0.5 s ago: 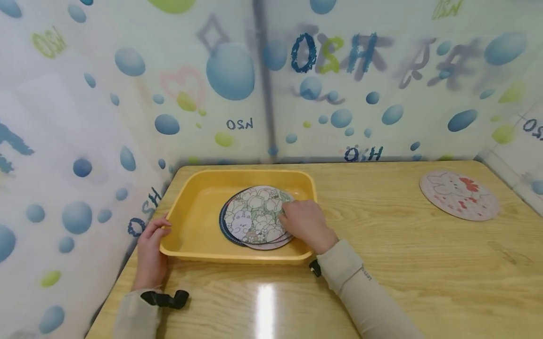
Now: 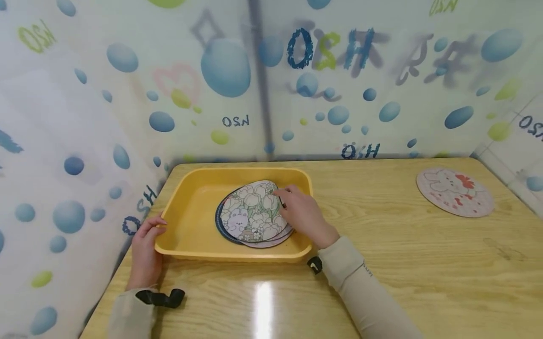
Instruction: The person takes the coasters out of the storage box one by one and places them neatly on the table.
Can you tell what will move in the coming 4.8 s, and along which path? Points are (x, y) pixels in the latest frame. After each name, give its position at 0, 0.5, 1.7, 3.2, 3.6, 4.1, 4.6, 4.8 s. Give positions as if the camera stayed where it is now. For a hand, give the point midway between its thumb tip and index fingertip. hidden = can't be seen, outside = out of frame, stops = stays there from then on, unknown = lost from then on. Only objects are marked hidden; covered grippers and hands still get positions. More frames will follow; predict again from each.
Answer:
green tulip and bunny coaster: (254, 211) (253, 212) (257, 216) (275, 192) (300, 195) (311, 199) stops
right hand: (273, 202) (270, 209) (274, 197) (297, 173) (312, 172) (321, 179) (326, 201) (329, 203)

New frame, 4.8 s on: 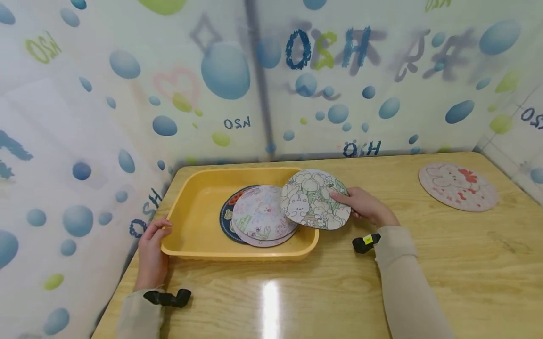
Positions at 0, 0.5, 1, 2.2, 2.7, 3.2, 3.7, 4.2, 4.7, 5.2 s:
green tulip and bunny coaster: (316, 199) (325, 197) (331, 199) (359, 209) (374, 203) (388, 197) (413, 192) (413, 194) (409, 198) (407, 198)
right hand: (330, 201) (337, 202) (346, 202) (377, 207) (395, 210) (408, 203) (433, 201) (427, 202) (425, 209) (429, 212)

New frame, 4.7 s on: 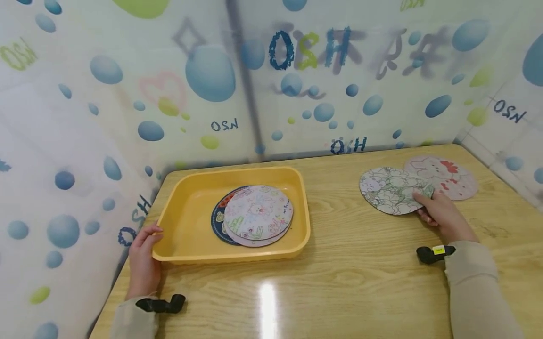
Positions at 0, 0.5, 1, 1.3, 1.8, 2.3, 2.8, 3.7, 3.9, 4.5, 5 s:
green tulip and bunny coaster: (395, 190) (394, 190) (390, 187) (385, 185) (384, 184) (381, 183) stops

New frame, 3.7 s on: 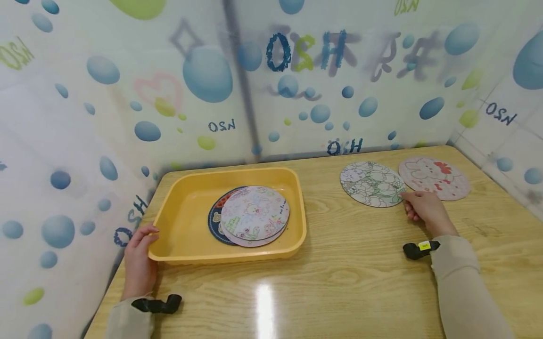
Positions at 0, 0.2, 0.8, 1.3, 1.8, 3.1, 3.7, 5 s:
right hand: (400, 200) (401, 199) (401, 198) (401, 199) (400, 198) (342, 189) (306, 207) (266, 226)

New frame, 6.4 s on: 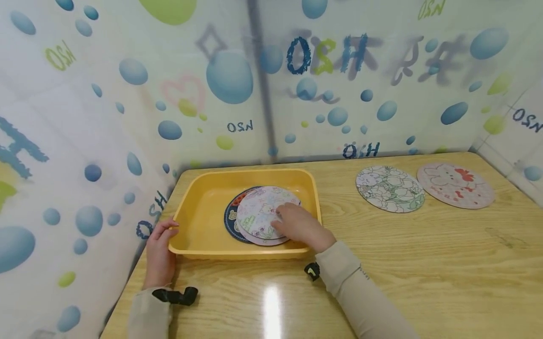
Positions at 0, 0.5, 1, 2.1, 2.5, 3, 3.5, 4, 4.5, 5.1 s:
pastel floral doodle coaster: (266, 212) (264, 212) (264, 211) (262, 215) (263, 214) (261, 209) (264, 202) (267, 199) (266, 200) (272, 193)
right hand: (271, 217) (273, 199) (273, 198) (274, 211) (272, 209) (271, 203) (274, 198) (276, 194) (276, 195) (284, 187)

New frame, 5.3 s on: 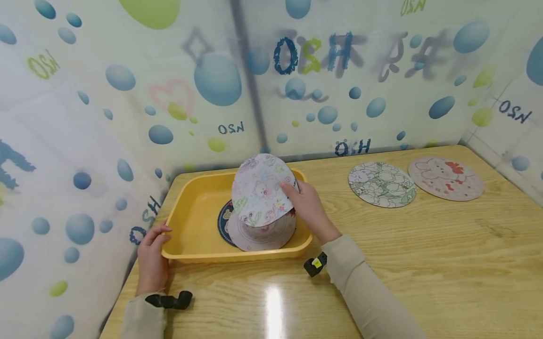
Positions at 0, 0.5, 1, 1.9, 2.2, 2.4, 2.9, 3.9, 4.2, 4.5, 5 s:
pastel floral doodle coaster: (264, 190) (275, 185) (287, 183) (294, 181) (300, 179) (305, 178) (318, 173) (330, 174) stops
right hand: (278, 185) (288, 180) (300, 179) (309, 181) (315, 179) (319, 179) (334, 177) (343, 178) (343, 178) (345, 177) (340, 178)

